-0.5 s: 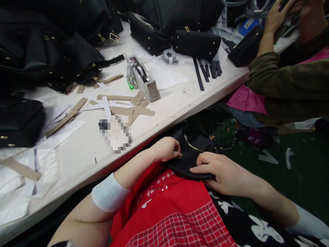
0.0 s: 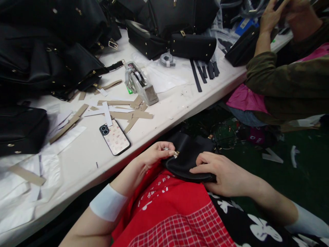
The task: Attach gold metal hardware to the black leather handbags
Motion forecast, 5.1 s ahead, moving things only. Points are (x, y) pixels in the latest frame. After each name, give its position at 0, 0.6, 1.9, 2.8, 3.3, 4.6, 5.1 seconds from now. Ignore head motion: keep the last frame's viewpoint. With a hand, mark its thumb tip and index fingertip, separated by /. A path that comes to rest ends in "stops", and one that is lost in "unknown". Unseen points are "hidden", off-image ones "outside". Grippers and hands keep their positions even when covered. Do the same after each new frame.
black leather handbag with gold clasp: (190, 158) (199, 155) (192, 146) (211, 145) (192, 162) (183, 162) (185, 160)
left hand: (175, 153)/(172, 155) (168, 160)/(167, 160) (193, 126)/(192, 122) (238, 183)/(224, 180) (175, 151)/(160, 158) (163, 148)/(159, 154) (162, 149)/(158, 155)
right hand: (204, 187)/(192, 176) (191, 145)/(194, 133) (214, 161)/(206, 160) (200, 128)/(197, 123) (173, 163)/(172, 163) (168, 159)/(166, 159) (171, 154)/(176, 155)

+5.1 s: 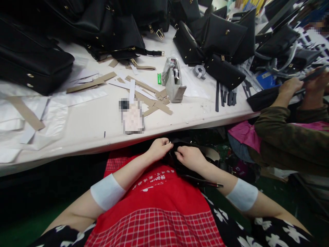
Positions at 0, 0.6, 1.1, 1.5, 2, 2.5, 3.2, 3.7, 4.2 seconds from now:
black leather handbag with gold clasp: (189, 163) (188, 163) (188, 161) (187, 162) (185, 161) (184, 157) (182, 159) stops
left hand: (172, 146)/(167, 149) (172, 145)/(168, 149) (170, 144)/(166, 149) (171, 145)/(165, 149) (172, 145)/(165, 149) (172, 144)/(162, 148) (179, 142)/(174, 149) (181, 157)/(184, 154) (181, 158)/(177, 158)
right hand: (177, 153)/(179, 156) (174, 153)/(175, 149) (174, 152)/(172, 151) (174, 155)/(172, 155) (176, 155)/(176, 157) (192, 164)/(187, 164) (187, 156)/(188, 165) (186, 155)/(183, 161) (185, 150)/(182, 160)

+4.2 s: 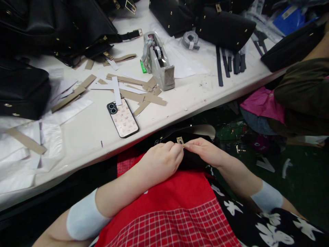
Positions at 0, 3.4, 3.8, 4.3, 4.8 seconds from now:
black leather handbag with gold clasp: (188, 150) outside stops
black leather handbag with gold studs: (97, 25) (97, 25) (97, 25) (63, 20) (89, 36)
left hand: (180, 156)/(178, 154) (89, 132)/(97, 127) (91, 133)/(99, 129) unknown
right hand: (183, 146)/(183, 155) outside (90, 45)/(95, 46) (30, 18)/(47, 31) outside

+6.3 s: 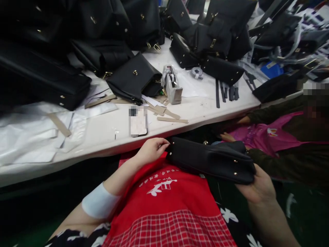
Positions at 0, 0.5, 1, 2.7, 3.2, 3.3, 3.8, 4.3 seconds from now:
black leather handbag with gold studs: (211, 160) (203, 159) (201, 154) (199, 166) (202, 165) (206, 168) (194, 162) (196, 147)
left hand: (168, 145)/(170, 146) (166, 157)/(166, 158) (163, 152)/(161, 156) (173, 136)/(178, 139) (171, 152)/(173, 154) (171, 148)/(173, 151) (173, 142)/(178, 142) (178, 148)/(178, 146)
right hand: (242, 162)/(240, 157) (230, 160)/(227, 157) (228, 160)/(224, 156) unknown

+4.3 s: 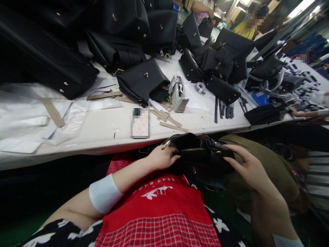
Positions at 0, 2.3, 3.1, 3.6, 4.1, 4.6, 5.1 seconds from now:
black leather handbag with gold studs: (198, 158) (182, 163) (191, 173) (181, 148) (183, 164) (189, 166) (188, 171)
left hand: (179, 157)/(178, 154) (162, 154)/(151, 152) (175, 160)/(172, 163) (180, 164)/(174, 163) (177, 160)/(172, 162) (173, 156)/(171, 161) (173, 159)/(171, 164)
right hand: (226, 157)/(225, 148) (178, 150)/(173, 149) (182, 157)/(182, 154) unknown

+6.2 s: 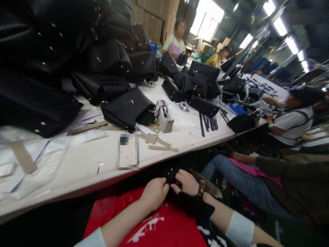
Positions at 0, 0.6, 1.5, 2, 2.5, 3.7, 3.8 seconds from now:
black leather handbag with gold studs: (184, 194) (184, 199) (192, 197) (192, 206) (194, 207) (183, 195) (184, 195)
left hand: (166, 185)/(167, 191) (166, 186)/(166, 194) (193, 180)/(195, 175) (192, 180)/(191, 181) (193, 186)/(191, 183) (179, 179)/(177, 182) (179, 179)/(178, 182)
right hand: (174, 187)/(171, 181) (175, 185)/(174, 187) (188, 184)/(187, 191) unknown

